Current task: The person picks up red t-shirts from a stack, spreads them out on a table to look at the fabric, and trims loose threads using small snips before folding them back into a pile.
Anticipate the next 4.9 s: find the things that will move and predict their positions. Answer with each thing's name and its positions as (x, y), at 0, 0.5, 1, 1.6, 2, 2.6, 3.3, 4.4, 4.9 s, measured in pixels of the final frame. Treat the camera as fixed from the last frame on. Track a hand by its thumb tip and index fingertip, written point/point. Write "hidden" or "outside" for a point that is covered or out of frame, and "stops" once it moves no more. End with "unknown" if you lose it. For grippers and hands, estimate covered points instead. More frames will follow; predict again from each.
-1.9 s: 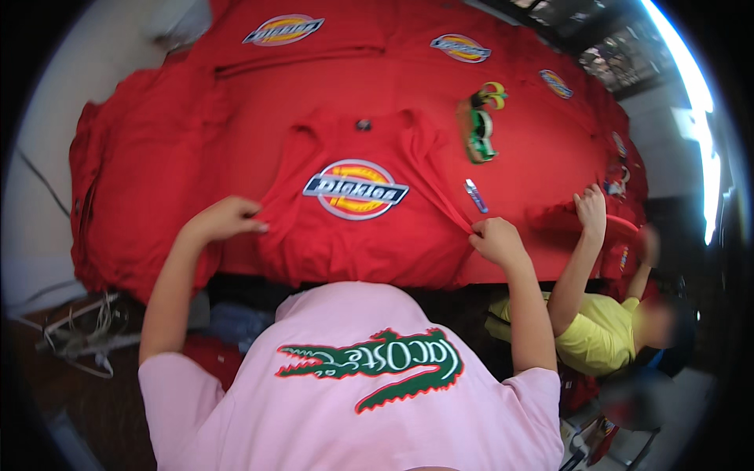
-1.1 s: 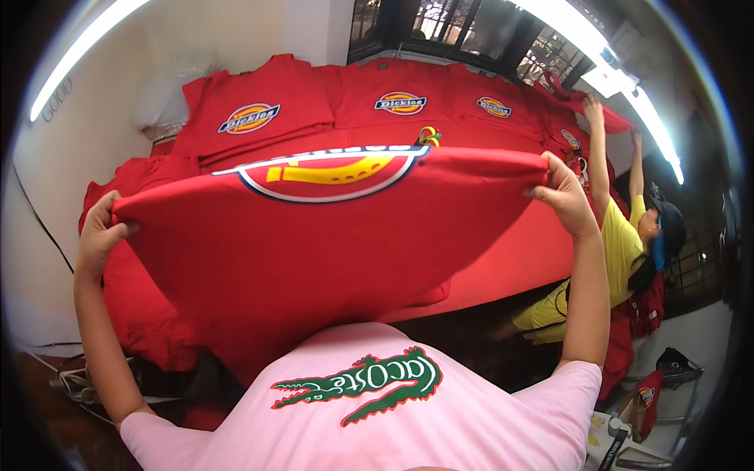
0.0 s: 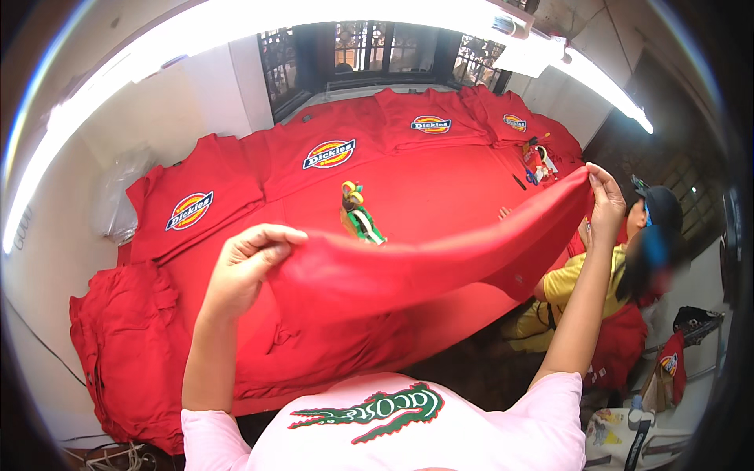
red Dickies sleeveless shirt: (430, 271) (463, 212) (452, 205) (455, 207) (463, 196) (481, 248) (284, 320) (306, 273) (295, 272)
left hand: (280, 250)/(291, 237) (425, 172)/(429, 170) (410, 199)/(410, 193) (419, 198)/(419, 194) (424, 214)/(426, 212) (206, 322)/(199, 284) (122, 382)/(91, 348) (86, 318)/(82, 301) (102, 303)/(103, 289)
right hand: (597, 175)/(595, 164) (536, 158)/(521, 147) (507, 156)/(500, 146) (498, 158)/(490, 148) (505, 153)/(503, 143) (618, 218)/(618, 210) (562, 240)/(577, 226) (459, 192)/(464, 168) (427, 158)/(427, 141)

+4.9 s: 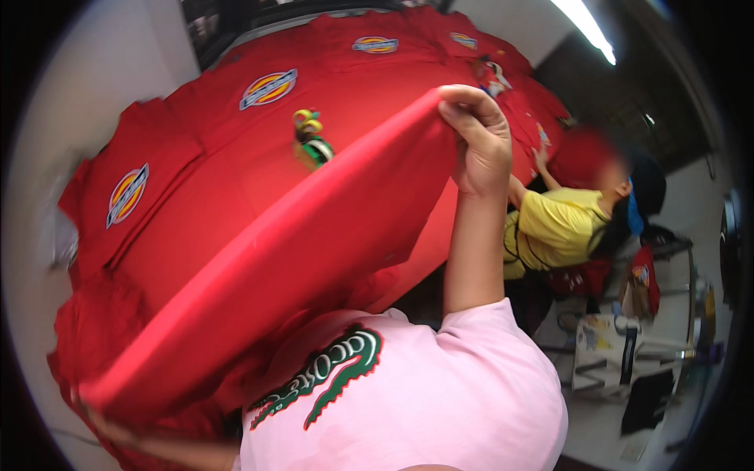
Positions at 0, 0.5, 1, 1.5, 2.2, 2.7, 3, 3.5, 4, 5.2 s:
red Dickies sleeveless shirt: (289, 259) (165, 258) (243, 293) (242, 292) (132, 205) (260, 306) (263, 305) (259, 303) (256, 297) (248, 292)
left hand: (86, 373)/(78, 355) (72, 390)/(64, 376) (209, 399)/(207, 395) (194, 374)/(187, 374) (51, 382)/(47, 366) (202, 399)/(208, 401) (211, 397)/(209, 399) (230, 285)/(206, 267) (217, 245)/(206, 237) (247, 201)/(242, 188)
right hand: (449, 104)/(450, 84) (417, 105)/(401, 87) (370, 263)/(365, 255) (349, 243)/(352, 231) (363, 46)/(347, 66) (376, 251)/(385, 255) (380, 251)/(387, 251) (275, 218)/(263, 197) (282, 171)/(281, 171) (385, 217)/(384, 209)

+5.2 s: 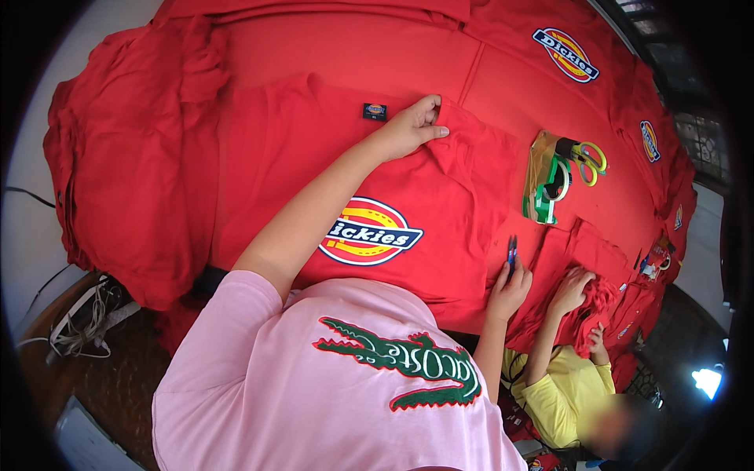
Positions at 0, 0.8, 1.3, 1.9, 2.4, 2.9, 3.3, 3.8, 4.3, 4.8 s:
red Dickies sleeveless shirt: (368, 218) (368, 220) (356, 216) (359, 214) (344, 329) outside outside (571, 50) stops
blue thread snips: (511, 256) (506, 252) (505, 276) (490, 298) (608, 393) hidden (687, 133) (629, 244) (479, 280) (481, 276)
left hand: (448, 130)/(454, 112) (438, 124)/(436, 113) (226, 228)/(222, 224) (233, 248)/(232, 249) (71, 276)/(77, 250) unknown
right hand: (512, 265)/(518, 260) (492, 251)/(495, 248) (482, 271)/(492, 263) (475, 292)/(483, 291) (609, 363)/(609, 337) unknown

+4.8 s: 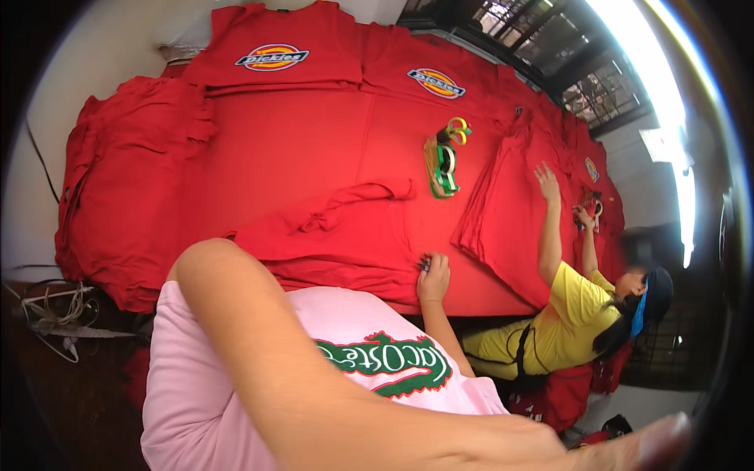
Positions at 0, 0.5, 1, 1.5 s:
blue thread snips: (424, 264) (423, 265) (432, 266) (411, 288)
crumpled red shirt: (336, 241) (336, 241) (333, 252) (331, 271)
left hand: outside/(572, 461) outside (279, 351)/(287, 352) (262, 350)/(273, 347)
right hand: (430, 265)/(431, 257) (429, 263)/(431, 253) (414, 266)/(419, 266) (408, 287)/(408, 295)

